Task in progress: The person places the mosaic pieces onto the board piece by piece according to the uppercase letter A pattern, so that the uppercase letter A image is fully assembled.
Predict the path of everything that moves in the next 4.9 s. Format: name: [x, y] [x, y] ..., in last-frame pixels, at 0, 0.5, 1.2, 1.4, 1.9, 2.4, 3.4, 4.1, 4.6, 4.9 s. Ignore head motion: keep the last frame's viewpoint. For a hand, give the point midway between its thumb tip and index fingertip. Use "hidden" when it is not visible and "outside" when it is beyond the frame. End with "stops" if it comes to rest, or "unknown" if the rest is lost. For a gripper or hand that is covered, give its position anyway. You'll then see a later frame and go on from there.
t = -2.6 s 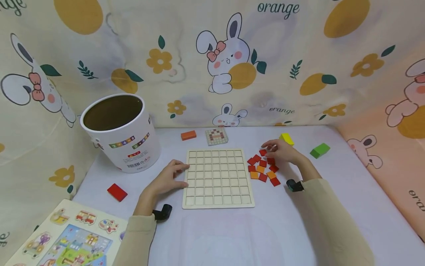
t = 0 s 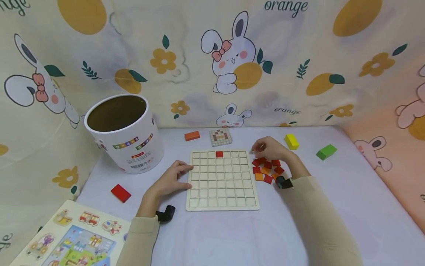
red mosaic tile: [276, 163] [276, 162] [273, 157] [253, 151] [211, 159] stops
red mosaic tile: [279, 171] [279, 171] [279, 171] [279, 171] [279, 171] [279, 171] [279, 171] [282, 172] [266, 160] [237, 155]
right hand: [257, 153] [280, 162] [272, 157] [254, 152] [214, 158] [213, 159] [261, 160] [282, 172] [267, 161] [241, 155]

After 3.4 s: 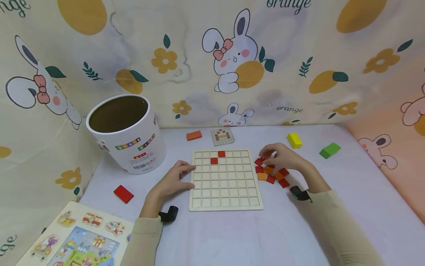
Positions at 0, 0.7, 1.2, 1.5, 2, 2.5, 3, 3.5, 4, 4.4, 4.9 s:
red mosaic tile: [284, 172] [285, 172] [269, 160] [240, 154] [229, 159] stops
red mosaic tile: [271, 164] [271, 164] [271, 164] [271, 164] [271, 164] [271, 164] [271, 164] [271, 164] [270, 164] [271, 165] [264, 157]
right hand: [264, 160] [285, 171] [270, 161] [243, 154] [232, 158] [232, 159] [236, 156] [268, 157] [273, 163] [274, 165] [266, 160]

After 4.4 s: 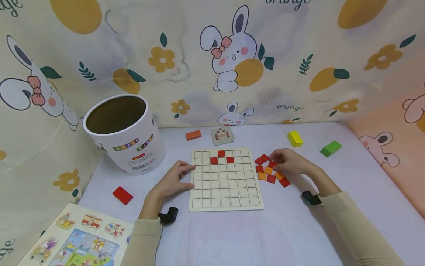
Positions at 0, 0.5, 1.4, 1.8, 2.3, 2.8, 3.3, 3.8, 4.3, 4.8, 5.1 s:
red mosaic tile: [272, 164] [264, 156] [206, 167] stops
red mosaic tile: [284, 182] [284, 182] [284, 182] [284, 182] [284, 182] [284, 182] [284, 181] [285, 181] [285, 181] [286, 180] [267, 173]
right hand: [274, 164] [266, 159] [208, 166] [208, 166] [220, 165] [281, 176] [284, 175] [285, 178] [287, 182] [286, 181] [267, 174]

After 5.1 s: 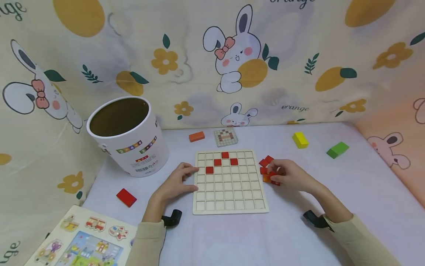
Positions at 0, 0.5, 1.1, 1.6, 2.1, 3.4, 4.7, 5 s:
red mosaic tile: [272, 175] [209, 175] [210, 178] stops
red mosaic tile: [269, 159] [269, 159] [269, 159] [269, 159] hidden [270, 159] [210, 186] [210, 187]
right hand: [272, 176] [213, 174] [212, 177] [212, 177] [241, 163] [271, 159] [212, 185] [213, 186]

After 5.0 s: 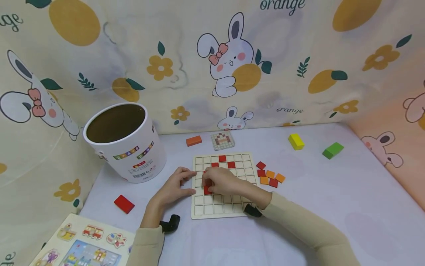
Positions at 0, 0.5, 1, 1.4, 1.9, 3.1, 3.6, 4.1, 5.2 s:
red mosaic tile: [261, 165] [261, 165] [261, 165] [261, 165] [261, 164] [247, 166] [241, 171] stops
right hand: [210, 189] [212, 191] [249, 164] [263, 163] [263, 164] [249, 166] [243, 170] [243, 171] [277, 181]

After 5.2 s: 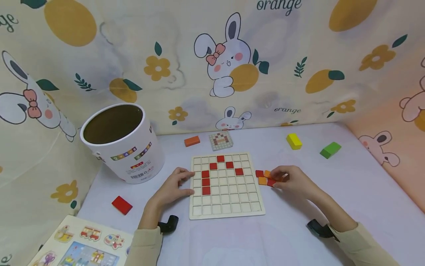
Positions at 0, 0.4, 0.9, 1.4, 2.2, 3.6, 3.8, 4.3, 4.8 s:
red mosaic tile: [271, 183] [272, 184] [273, 187] [274, 186] [241, 179] stops
right hand: [275, 181] [273, 185] [274, 186] [273, 188] [243, 177] [262, 171] [262, 171] stops

